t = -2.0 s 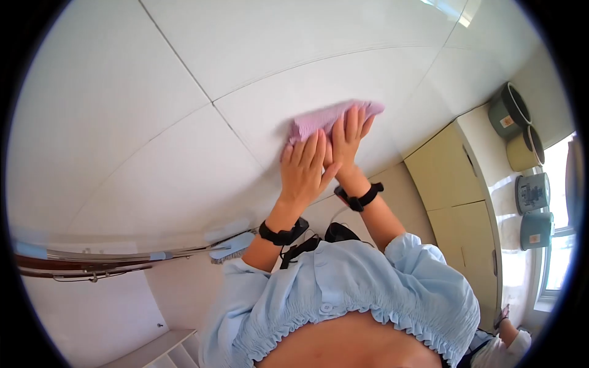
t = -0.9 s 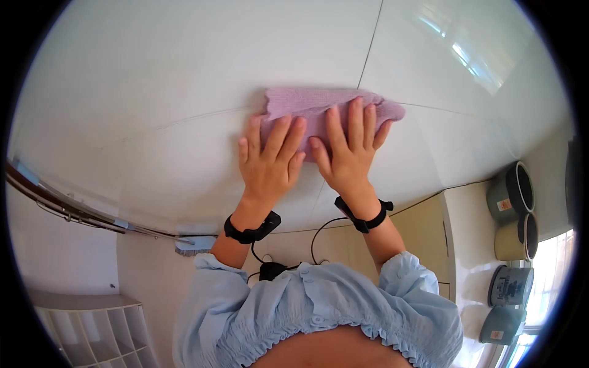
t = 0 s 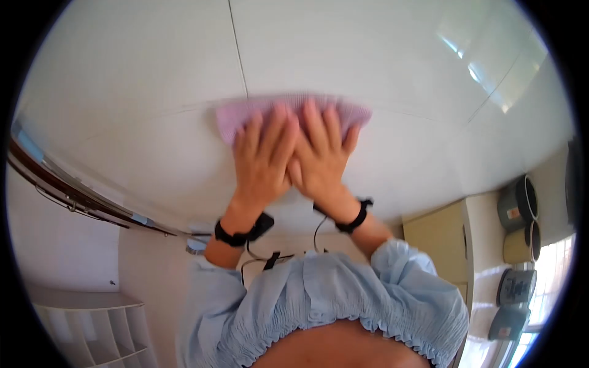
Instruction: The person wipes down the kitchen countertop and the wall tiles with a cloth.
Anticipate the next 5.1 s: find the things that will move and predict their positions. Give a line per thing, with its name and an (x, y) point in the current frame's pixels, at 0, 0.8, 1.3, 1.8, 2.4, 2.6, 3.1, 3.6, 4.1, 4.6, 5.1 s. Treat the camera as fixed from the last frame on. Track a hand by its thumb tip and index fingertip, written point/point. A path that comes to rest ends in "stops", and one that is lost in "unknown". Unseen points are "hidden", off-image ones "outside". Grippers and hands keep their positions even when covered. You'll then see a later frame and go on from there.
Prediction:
purple cleaning cloth: (293, 120) (323, 137) (355, 163) (415, 170) (455, 147) (422, 178) (465, 152) (486, 156) (440, 185) (381, 197) (439, 193)
left hand: (293, 151)/(291, 119) (320, 165)/(324, 134) (350, 177)/(365, 160) (412, 178)/(430, 166) (445, 162)/(453, 144) (416, 193)/(420, 178) (454, 165)/(460, 150) (476, 171)/(481, 156) (431, 198)/(435, 187) (388, 217)/(376, 205) (442, 218)/(433, 200)
right hand: (290, 150)/(286, 118) (321, 170)/(327, 133) (355, 177)/(365, 155) (412, 177)/(425, 161) (450, 161)/(459, 142) (419, 192)/(422, 178) (461, 166)/(468, 150) (486, 168)/(488, 152) (444, 193)/(446, 183) (382, 201)/(368, 200) (438, 198)/(431, 195)

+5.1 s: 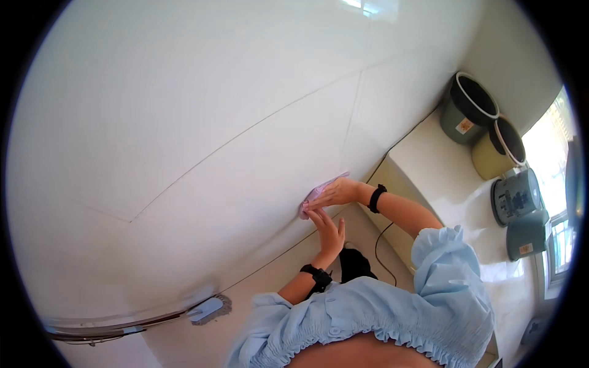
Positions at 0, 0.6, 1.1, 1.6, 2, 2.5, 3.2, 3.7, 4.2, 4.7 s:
purple cleaning cloth: (320, 194) (367, 105) (413, 61) (430, 61) (416, 90) (420, 58) (398, 63) (375, 102) (352, 159) (411, 79)
left hand: (342, 218)/(317, 207) (385, 131)/(362, 110) (428, 87)/(412, 58) (443, 82)/(435, 59) (428, 108)/(419, 88) (432, 85)/(412, 60) (416, 98)/(393, 74) (390, 129)/(366, 110) (357, 179)/(343, 164) (416, 106)/(406, 82)
right hand: (324, 200)/(306, 207) (369, 115)/(367, 96) (415, 75)/(412, 53) (428, 69)/(430, 51) (414, 97)/(415, 83) (422, 70)/(419, 48) (408, 79)/(401, 61) (382, 112)/(372, 97) (354, 165)/(351, 154) (415, 86)/(411, 72)

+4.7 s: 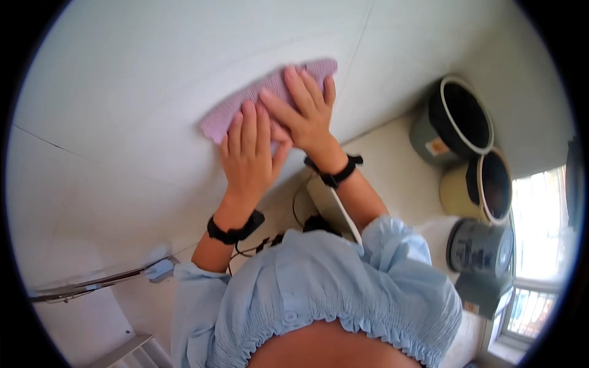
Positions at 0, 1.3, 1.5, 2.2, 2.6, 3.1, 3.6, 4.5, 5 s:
purple cleaning cloth: (270, 99) (349, 231) (357, 228) (359, 225) (357, 226) (357, 232) (358, 235) (356, 229) (365, 226)
left hand: (287, 140)/(257, 107) (355, 206)/(362, 204) (397, 236)/(404, 233) (335, 285)/(339, 291) (363, 258)/(368, 272) (348, 282)/(361, 287) (281, 366)/(282, 360) outside (394, 200)/(401, 190)
right hand: (266, 116)/(258, 92) (367, 242)/(374, 237) (375, 228)/(381, 226) (374, 231)/(379, 228) (370, 234)/(376, 231) (367, 242)/(372, 240) (368, 248)/(373, 245) (366, 240)/(369, 236) (384, 229)/(387, 220)

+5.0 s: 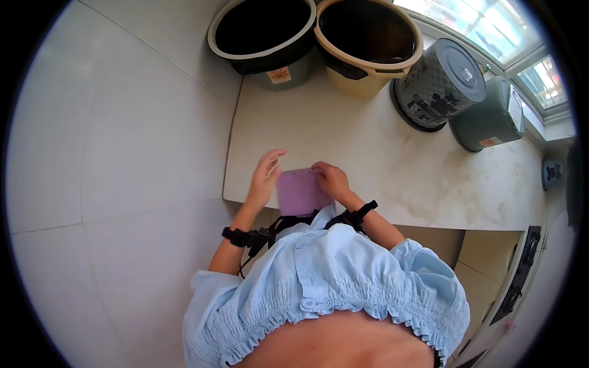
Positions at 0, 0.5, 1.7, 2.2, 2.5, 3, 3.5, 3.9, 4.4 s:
purple cleaning cloth: (303, 191) (286, 151) (330, 172) (378, 131) (390, 174) (417, 154) (353, 199) (345, 202) (454, 220)
left hand: (281, 168)/(281, 152) (285, 158)/(278, 139) (326, 183)/(328, 162) (378, 137)/(374, 119) (383, 185)/(384, 163) (415, 162)/(418, 143) (348, 217)/(347, 193) (338, 219)/(340, 198) (448, 227)/(455, 215)
right hand: (320, 176)/(316, 168) (286, 152)/(284, 137) (329, 179)/(335, 163) (380, 136)/(382, 119) (391, 182)/(394, 164) (418, 160)/(422, 146) (352, 215)/(355, 194) (349, 217)/(346, 202) (456, 232)/(459, 219)

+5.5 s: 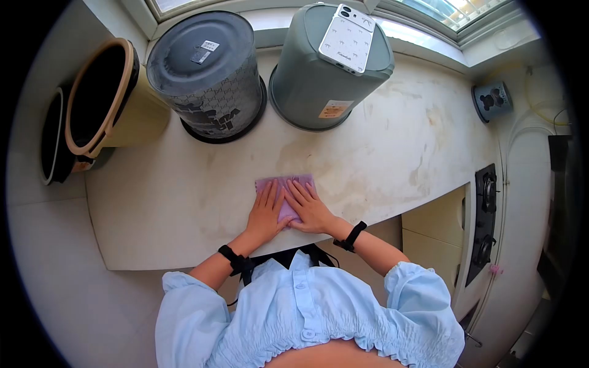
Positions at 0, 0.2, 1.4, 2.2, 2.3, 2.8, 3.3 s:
purple cleaning cloth: (285, 200) (278, 166) (379, 183) (379, 140) (389, 156) (384, 93) (399, 119)
left hand: (288, 218)/(282, 187) (283, 179)/(273, 151) (380, 194)/(374, 171) (380, 154)/(374, 129) (390, 171)/(386, 145) (391, 105)/(379, 84) (399, 131)/(393, 109)
right hand: (290, 220)/(286, 189) (283, 185)/(278, 153) (379, 198)/(381, 172) (382, 147)/(380, 130) (391, 165)/(392, 147) (387, 99)/(381, 84) (401, 127)/(398, 111)

